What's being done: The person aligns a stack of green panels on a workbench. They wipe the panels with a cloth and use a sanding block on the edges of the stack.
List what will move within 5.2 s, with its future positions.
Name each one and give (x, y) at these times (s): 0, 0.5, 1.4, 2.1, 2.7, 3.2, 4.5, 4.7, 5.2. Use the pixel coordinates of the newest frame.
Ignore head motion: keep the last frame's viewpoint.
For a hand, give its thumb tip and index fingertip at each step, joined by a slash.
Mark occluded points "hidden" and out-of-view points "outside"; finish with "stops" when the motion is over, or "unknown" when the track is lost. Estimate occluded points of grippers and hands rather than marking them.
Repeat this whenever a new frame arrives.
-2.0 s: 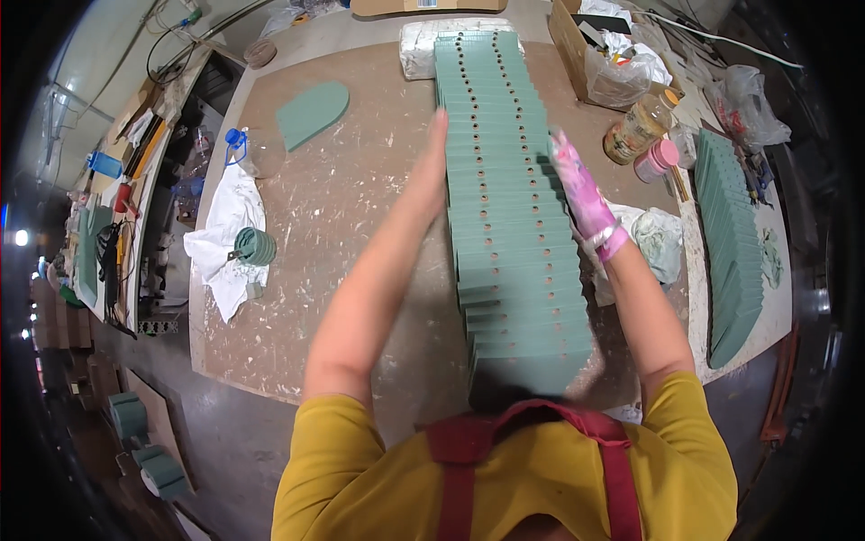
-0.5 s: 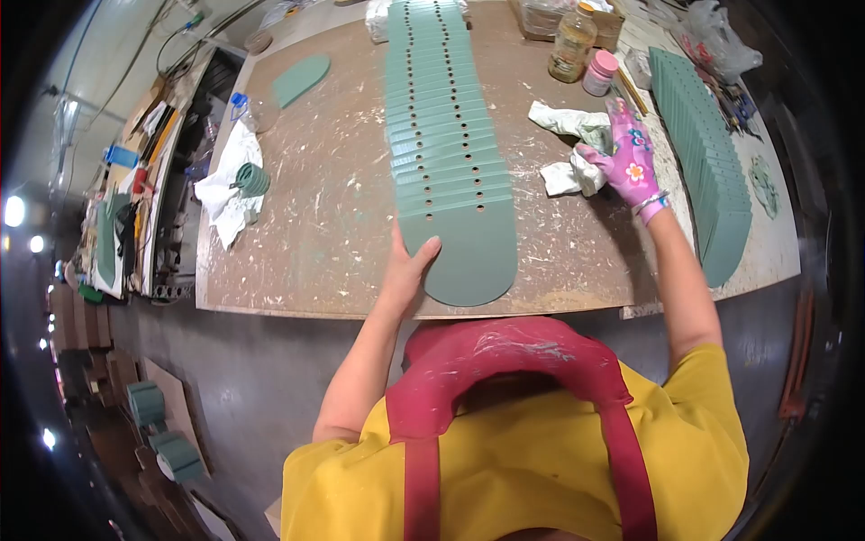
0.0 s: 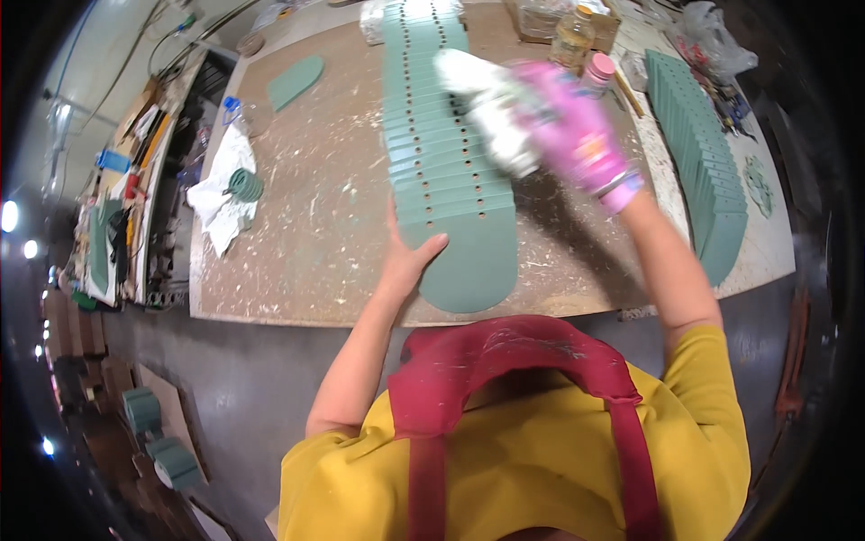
green-stained white cloth: (492, 111) (562, 147) (369, 107) (381, 251) (395, 257) (392, 244) (388, 168) (397, 168) (394, 175)
gray sanding block: hidden hidden hidden (617, 195) (546, 132) (492, 111) (451, 76) (509, 51) (409, 68)
left hand: (445, 233)/(402, 194) (453, 242)/(406, 197) (323, 87)/(329, 78) (437, 258)/(404, 190) (454, 247)/(414, 199) (420, 223)/(390, 187) (423, 139)/(402, 105) (430, 144)/(407, 112) (425, 146)/(406, 117)
right hand: (516, 112)/(507, 79) (577, 134)/(570, 113) (558, 150)/(571, 100) (625, 213)/(616, 176) (536, 153)/(545, 111) (481, 132)/(496, 85) (450, 89)/(455, 50) (492, 54)/(507, 30) (411, 83)/(410, 50)

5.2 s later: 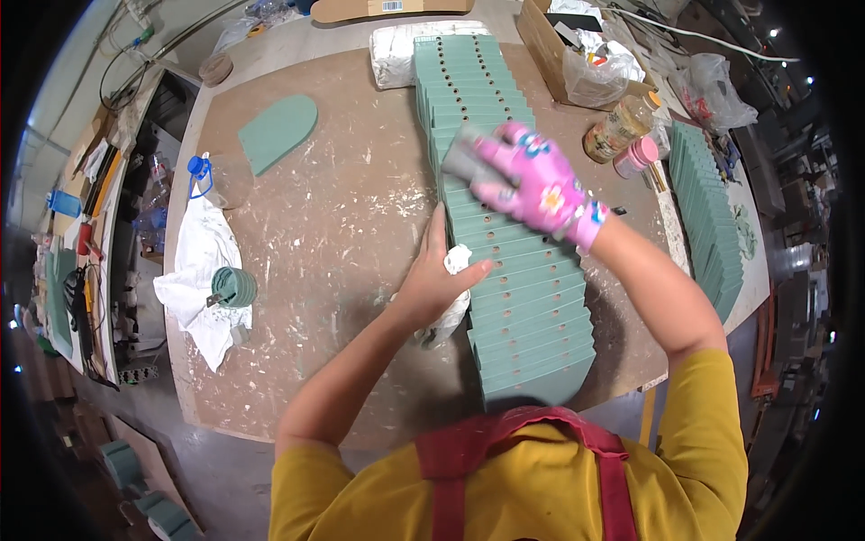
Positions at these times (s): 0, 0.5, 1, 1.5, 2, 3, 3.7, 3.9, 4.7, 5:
long fanned stack of green panels: (503, 216) (503, 216) (503, 216) (503, 216) (503, 216) (478, 187) (488, 217) stops
green-stained white cloth: (449, 298) (424, 265) (426, 179) (421, 180) (419, 183) (411, 144) (382, 92) (487, 93) (566, 155) (572, 157)
gray sanding block: (470, 158) (498, 74) (509, 41) (459, 25) (458, 29) hidden (566, 148) stops
left hand: (487, 265)/(444, 207) (459, 241)/(427, 199) (469, 129)/(444, 112) (464, 129)/(430, 111) (457, 132)/(428, 113) (421, 72)/(431, 95) (400, 58)/(388, 62) (468, 60)/(453, 39) (491, 180)/(463, 126) (495, 378)/(431, 309)
right hand: (481, 187)/(475, 133) (495, 95)/(504, 66) (508, 57)/(520, 38) (459, 36)/(470, 24) (460, 46)/(466, 22) (500, 56)/(505, 61) (492, 124)/(516, 74) (519, 69)/(493, 40) (582, 164)/(574, 146) (608, 158)/(600, 120)

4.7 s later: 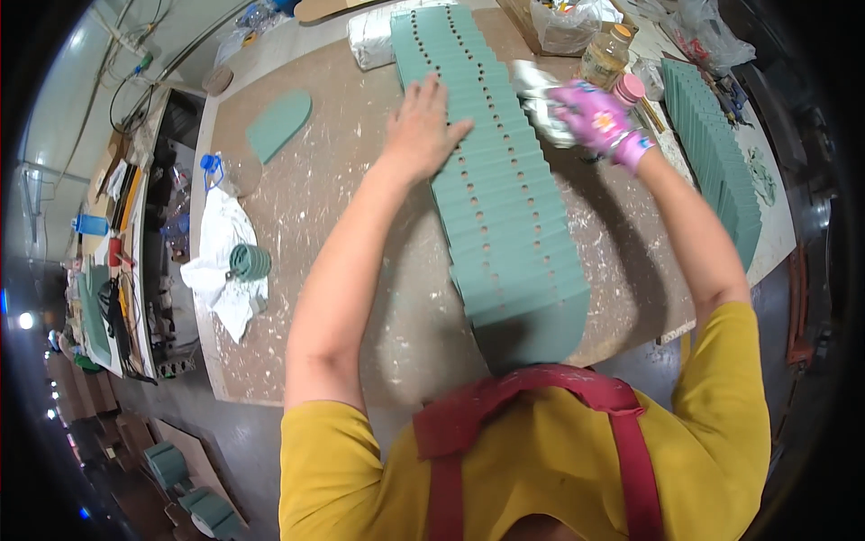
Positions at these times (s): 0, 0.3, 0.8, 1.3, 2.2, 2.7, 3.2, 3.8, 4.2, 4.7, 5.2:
long fanned stack of green panels: (492, 176) (492, 176) (492, 176) (484, 181) (337, 214) stops
green-stained white cloth: (546, 105) (537, 100) (618, 162) (634, 178) stops
small green sponge: hidden hidden hidden hidden hidden (297, 310) (321, 325) (280, 263) (284, 256) (285, 256) (239, 243)
paint-coated flat stirring stick: (232, 273) (232, 273) (232, 273) (232, 273) (232, 273) (232, 273) (232, 273) (243, 259) (247, 259) (251, 257) (228, 272)
left hand: (464, 135)/(432, 91) (490, 327)/(422, 262) (512, 316)/(452, 272) (512, 301)/(452, 261) (266, 290)/(253, 288) (307, 330)/(294, 305) (273, 323)/(278, 311) (241, 255)/(238, 257) (254, 262)/(246, 256) (251, 258)/(250, 259) (218, 275)/(224, 283)
right hand: (556, 109)/(548, 94) (560, 89)/(551, 58) (617, 195)/(616, 148) (559, 260)/(558, 222) (383, 419)/(362, 391) (331, 310)/(321, 330) (326, 315)/(310, 317) (278, 261)/(280, 256) (282, 248)/(286, 247) (282, 254)/(286, 253) (244, 250)/(237, 236)

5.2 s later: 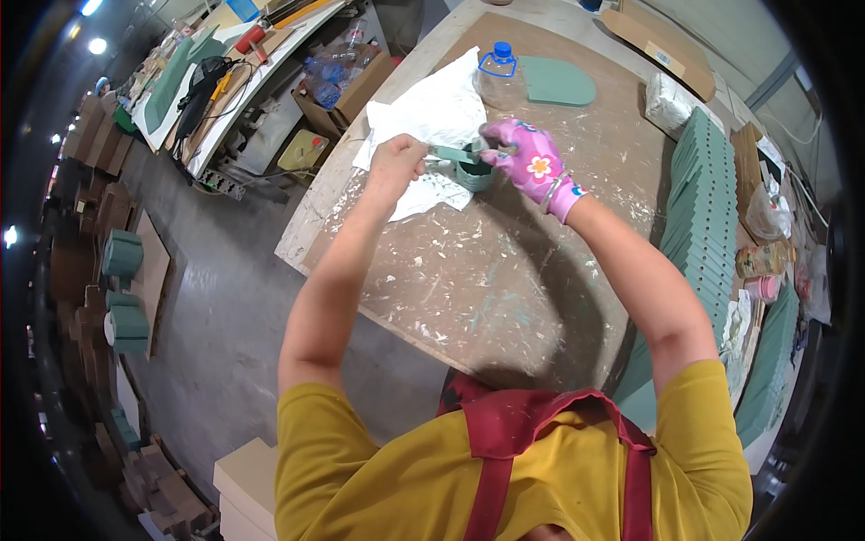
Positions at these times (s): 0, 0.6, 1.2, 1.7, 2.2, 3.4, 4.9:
paint-coated flat stirring stick: (451, 154) (451, 156) (466, 159) (460, 156) (469, 170) (450, 160) (461, 161)
left hand: (426, 146)/(424, 158) (425, 161)/(425, 170) (449, 179)/(454, 182) (445, 171)/(447, 179) (461, 177)/(456, 182) (444, 161)/(434, 165) (636, 380)/(636, 316)
right hand: (488, 153)/(486, 134) (497, 140)/(498, 131) (507, 146)/(498, 151) (498, 144)/(503, 140) (490, 138)/(492, 130) (484, 161)/(490, 150) (677, 366)/(690, 351)

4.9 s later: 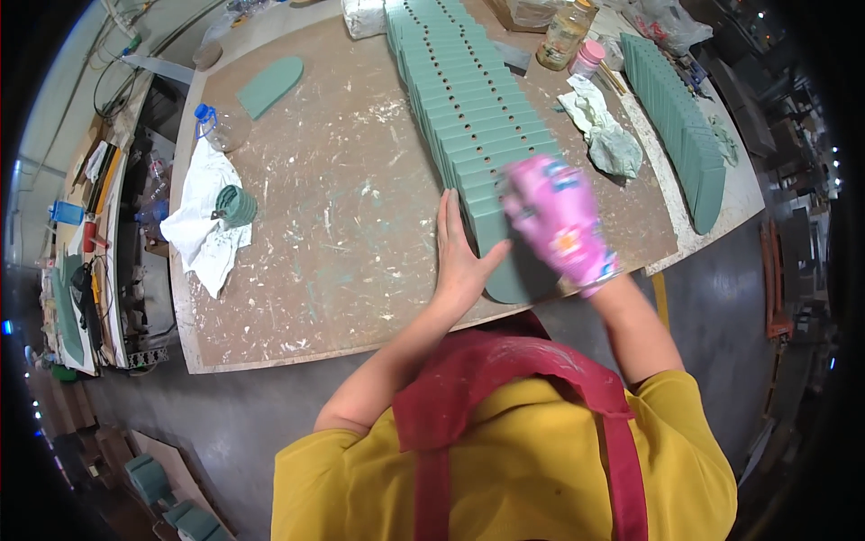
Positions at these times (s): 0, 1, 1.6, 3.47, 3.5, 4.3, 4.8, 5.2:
left hand: (507, 241)/(450, 189) (504, 250)/(443, 195) (511, 244)/(450, 182) (497, 253)/(446, 195) (491, 252)/(442, 196) (435, 152)/(424, 142) (358, 100)/(348, 87) (355, 104)/(341, 88)
right hand: (514, 194)/(514, 169) (582, 151)/(582, 134) (472, 172)/(463, 135) (546, 95)/(556, 89) (548, 92)/(558, 88) (509, 73)/(512, 66) (432, 88)/(438, 75) (423, 91)/(427, 74)

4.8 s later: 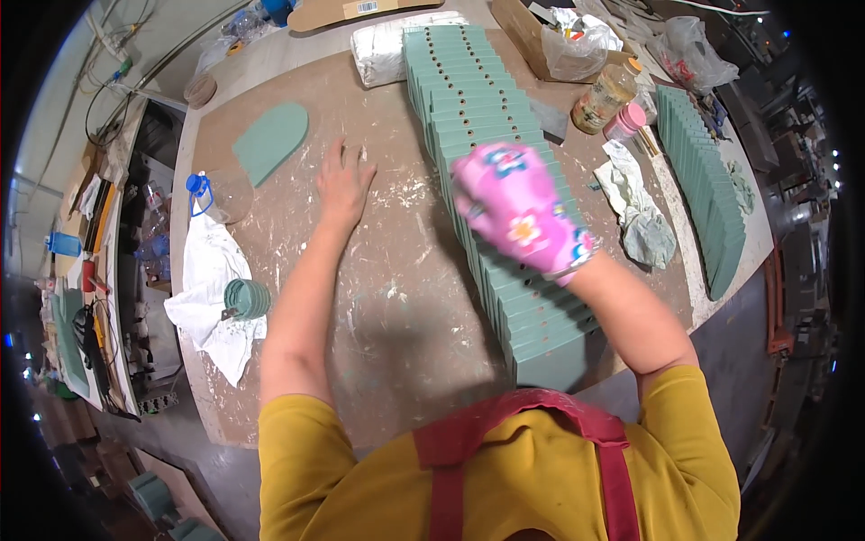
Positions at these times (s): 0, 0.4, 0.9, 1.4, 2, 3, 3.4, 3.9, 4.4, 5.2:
right hand: (470, 195)/(478, 180) (459, 196)/(464, 174) (489, 177)/(491, 160) (554, 140)/(554, 124) (450, 132)/(453, 120) (539, 95)/(544, 87) (547, 92)/(554, 86) (486, 70)/(495, 66) (420, 77)/(424, 70) (431, 52)/(436, 51)

